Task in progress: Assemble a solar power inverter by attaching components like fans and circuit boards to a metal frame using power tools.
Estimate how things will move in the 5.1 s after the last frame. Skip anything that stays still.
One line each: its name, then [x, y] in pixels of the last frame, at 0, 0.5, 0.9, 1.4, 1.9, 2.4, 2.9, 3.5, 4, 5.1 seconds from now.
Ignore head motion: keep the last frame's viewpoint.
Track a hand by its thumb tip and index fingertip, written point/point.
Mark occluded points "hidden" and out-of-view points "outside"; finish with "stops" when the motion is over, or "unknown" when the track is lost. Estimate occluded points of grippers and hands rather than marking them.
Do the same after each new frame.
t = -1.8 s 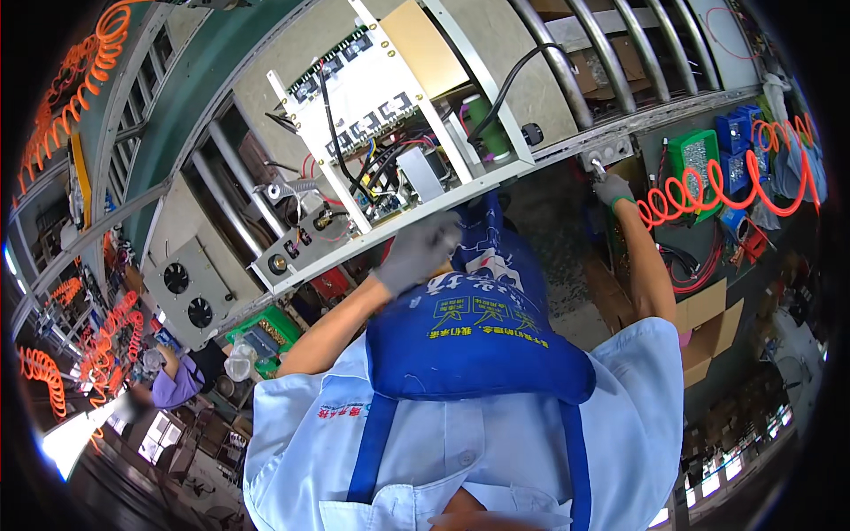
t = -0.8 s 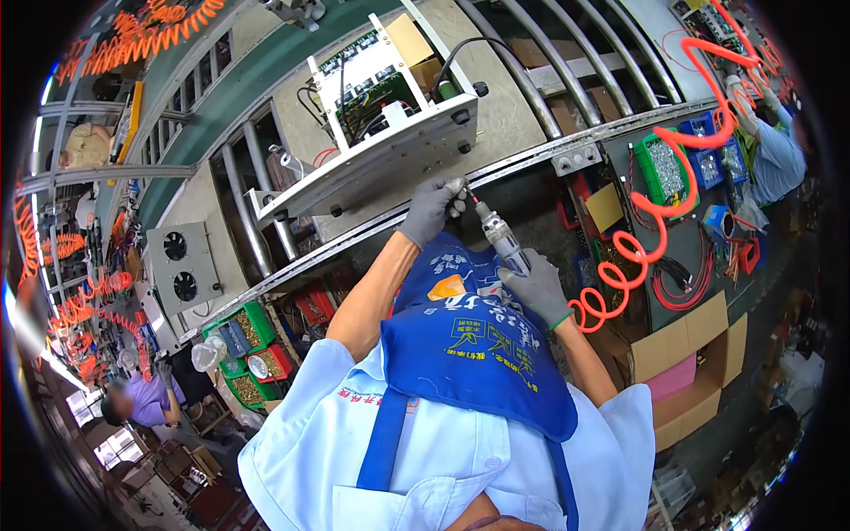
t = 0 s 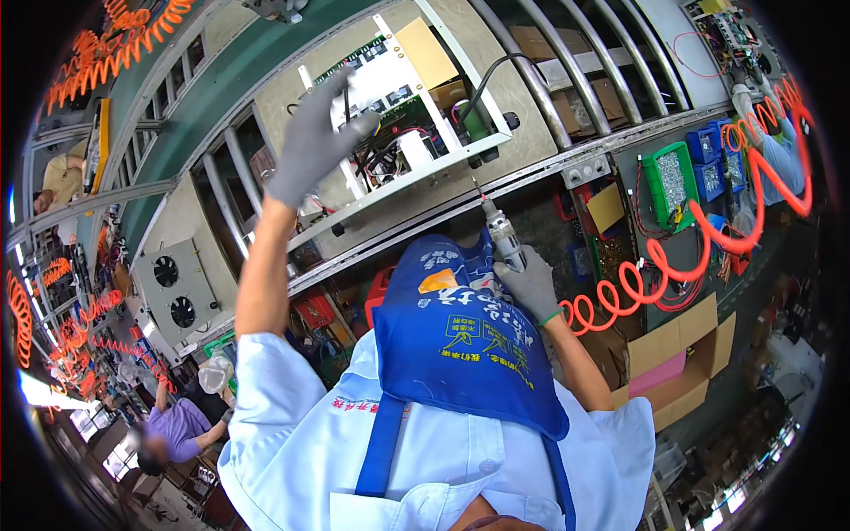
inverter metal chassis with circuit boards: [398, 135] [400, 144] [397, 142] [385, 146] [380, 146] [388, 140] stops
silver pneumatic screwdriver with orange hose: [503, 236] [497, 237] [502, 246] [504, 243] [508, 242] [500, 225] [503, 243] [531, 282] [510, 274] [495, 246]
left hand: [374, 118]/[349, 72] [362, 131]/[363, 57] [363, 129]/[369, 54] [353, 129]/[362, 53] [354, 126]/[363, 51] [361, 129]/[365, 48] [379, 97]/[352, 60] [440, 180]/[434, 176] [469, 220]/[480, 219] [337, 163]/[334, 159]
right hand: [501, 267]/[512, 256] [492, 262]/[506, 258] [493, 264]/[505, 260] [494, 261]/[505, 256] [498, 256]/[508, 254] [490, 246]/[505, 243] [497, 266]/[511, 260] [523, 307]/[535, 302] [511, 307]/[522, 293] [488, 282]/[505, 266]

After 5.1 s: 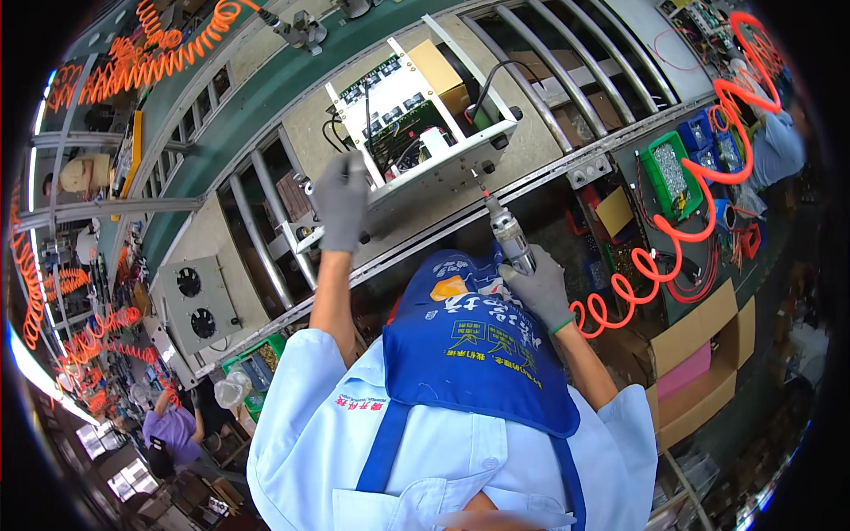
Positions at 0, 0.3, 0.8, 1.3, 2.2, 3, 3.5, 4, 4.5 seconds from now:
silver pneumatic screwdriver with orange hose: [509, 236] [513, 221] [509, 218] [509, 214] [508, 212] [539, 281] [510, 270] [465, 258] [448, 247]
left hand: [361, 163]/[358, 162] [362, 157]/[358, 168] [376, 159]/[368, 176] [382, 159]/[374, 176] [385, 159]/[376, 173] [457, 196]/[454, 196] [465, 217]/[473, 223] [414, 210]/[424, 217] [399, 168]/[387, 181]
right hand: [505, 269]/[520, 257] [508, 253]/[523, 246] [503, 252]/[520, 241] [503, 248]/[521, 237] [500, 242]/[521, 237] [533, 312]/[546, 307] [513, 302]/[524, 285] [468, 294]/[482, 273] [447, 283]/[463, 268]

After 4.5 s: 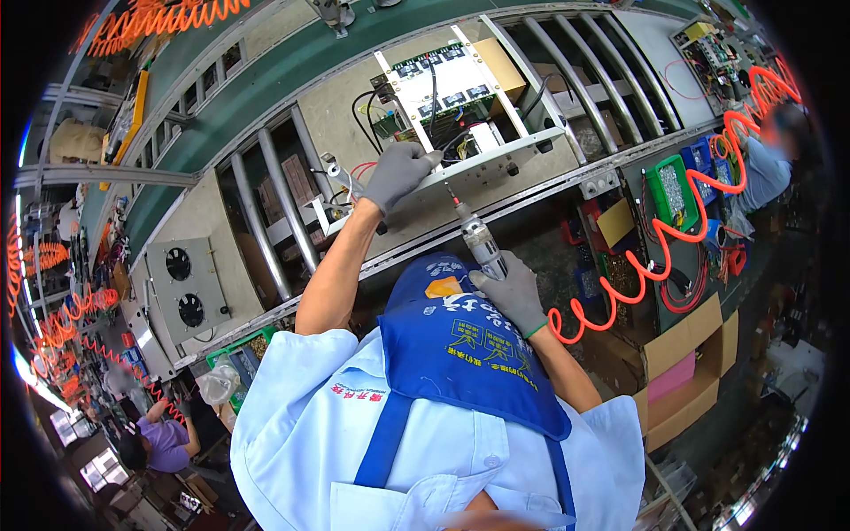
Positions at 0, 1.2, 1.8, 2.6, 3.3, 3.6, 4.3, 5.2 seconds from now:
silver pneumatic screwdriver with orange hose: [479, 243] [530, 292] [548, 288] [506, 263] [470, 244] stops
left hand: [438, 158]/[420, 171] [486, 199]/[483, 194] [475, 193]/[469, 194] [467, 213]/[472, 220] [411, 153]/[402, 152] [427, 166]/[412, 181] [432, 202]/[425, 198] [437, 204]/[440, 198]
right hand: [478, 278]/[491, 265] [523, 318]/[536, 314] [538, 316]/[550, 311] [508, 295]/[520, 283] [467, 269]/[479, 266] [465, 267]/[478, 265] stops

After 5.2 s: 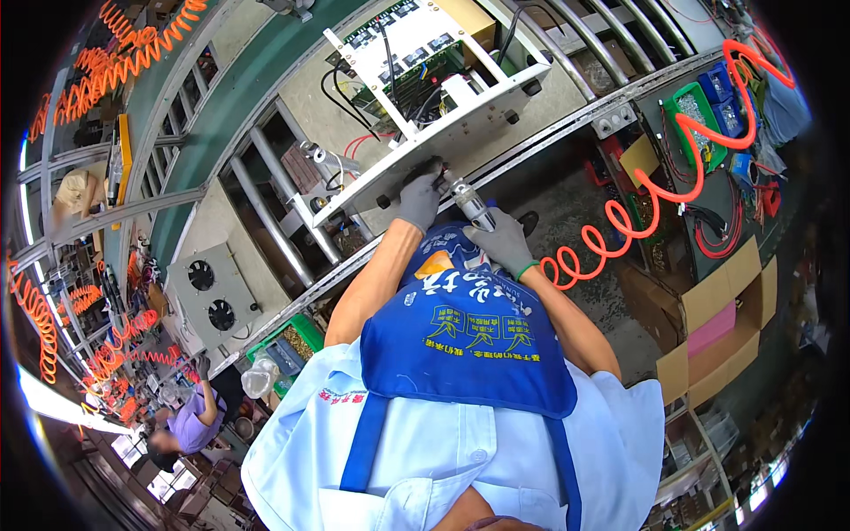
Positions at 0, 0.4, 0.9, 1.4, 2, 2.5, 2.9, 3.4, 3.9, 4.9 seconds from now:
inverter metal chassis with circuit boards: [425, 96] [425, 96] [425, 96] [425, 96] [425, 96] [425, 96] [425, 96] [425, 96] [409, 101] [405, 98]
silver pneumatic screwdriver with orange hose: [471, 204] [475, 206] [476, 203] [472, 201] [476, 212] [468, 217] [468, 222] [469, 212] [471, 210] [458, 204]
left hand: [436, 167]/[439, 161] [442, 168]/[447, 164] [443, 164]/[448, 162] [442, 163]/[449, 158] [438, 167]/[445, 162] [423, 164]/[432, 160] [429, 163]/[439, 161] [425, 174]/[431, 169] [388, 142]/[387, 144] [398, 142]/[398, 142]
right hand: [469, 232]/[483, 225] [472, 233]/[485, 224] [479, 236]/[490, 226] [473, 228]/[478, 225] [475, 238]/[489, 231] [497, 224]/[491, 227] [491, 222]/[486, 225] [466, 240]/[475, 230] [469, 240]/[482, 232] [461, 233]/[467, 227]

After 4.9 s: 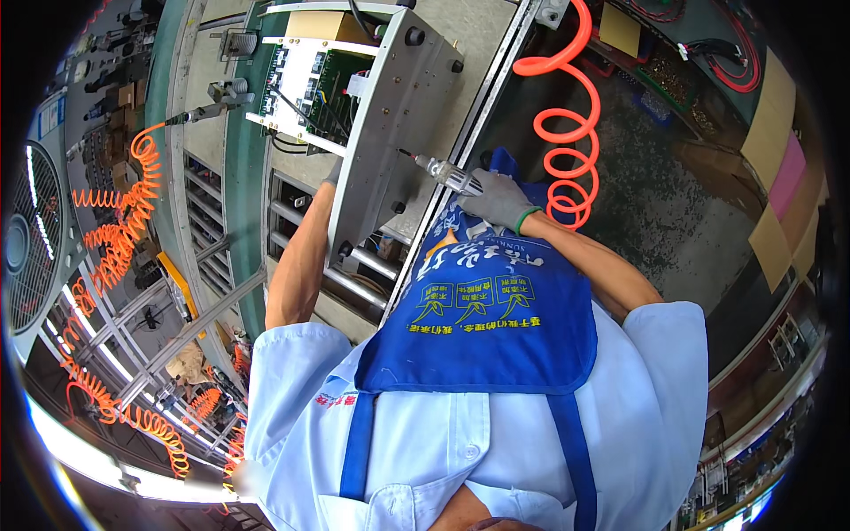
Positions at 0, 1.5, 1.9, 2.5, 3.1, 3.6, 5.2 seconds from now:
inverter metal chassis with circuit boards: [359, 113] [322, 51] [349, 103] [401, 168] [419, 113] [456, 126] [360, 71]
silver pneumatic screwdriver with orange hose: [452, 177] [531, 106] [539, 115] [556, 135] hidden hidden hidden
gray conveyor pallet board: [398, 113] [398, 113] [398, 113] [398, 113] [398, 113] [398, 113] [373, 94]
left hand: [375, 153]/[379, 152] [327, 199]/[362, 205] [347, 215]/[357, 203] [389, 182]/[353, 191] [474, 226]/[460, 221] [524, 236]/[516, 251] [421, 199]/[422, 191]
right hand: [468, 202]/[474, 192] [582, 43]/[605, 45] [583, 12]/[586, 12] [284, 21]/[289, 15] outside outside/[388, 1] outside

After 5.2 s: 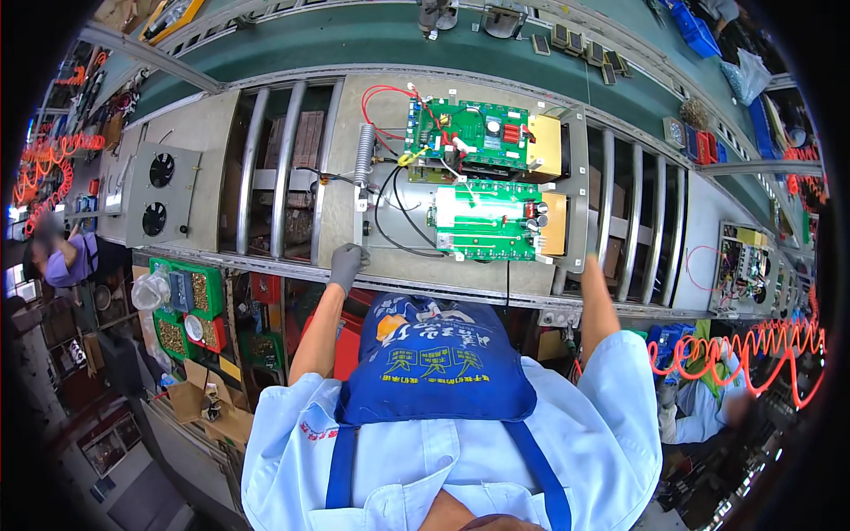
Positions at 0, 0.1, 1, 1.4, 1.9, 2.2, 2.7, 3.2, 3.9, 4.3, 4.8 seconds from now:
gray conveyor pallet board: [449, 183] [447, 183] [438, 187] [438, 187] [440, 197] [443, 184] [451, 186] [551, 211] [616, 218] stops
left hand: [359, 254]/[365, 250] [358, 252]/[366, 254] [347, 175]/[341, 174] [391, 226]/[383, 221] [338, 240]/[327, 233] [327, 238]/[313, 233] [340, 239]/[328, 236] [448, 250]/[440, 253] [405, 271]/[403, 274] [348, 320]/[345, 324] [358, 314]/[358, 320]
right hand: [570, 219]/[566, 219] [547, 277]/[552, 269] [501, 258]/[494, 255] [466, 259]/[462, 258] [458, 274]/[454, 275] [453, 288]/[453, 291] [492, 308]/[488, 307] [495, 284]/[497, 280] [580, 257]/[579, 258] [588, 250]/[584, 246] [588, 241]/[584, 236]

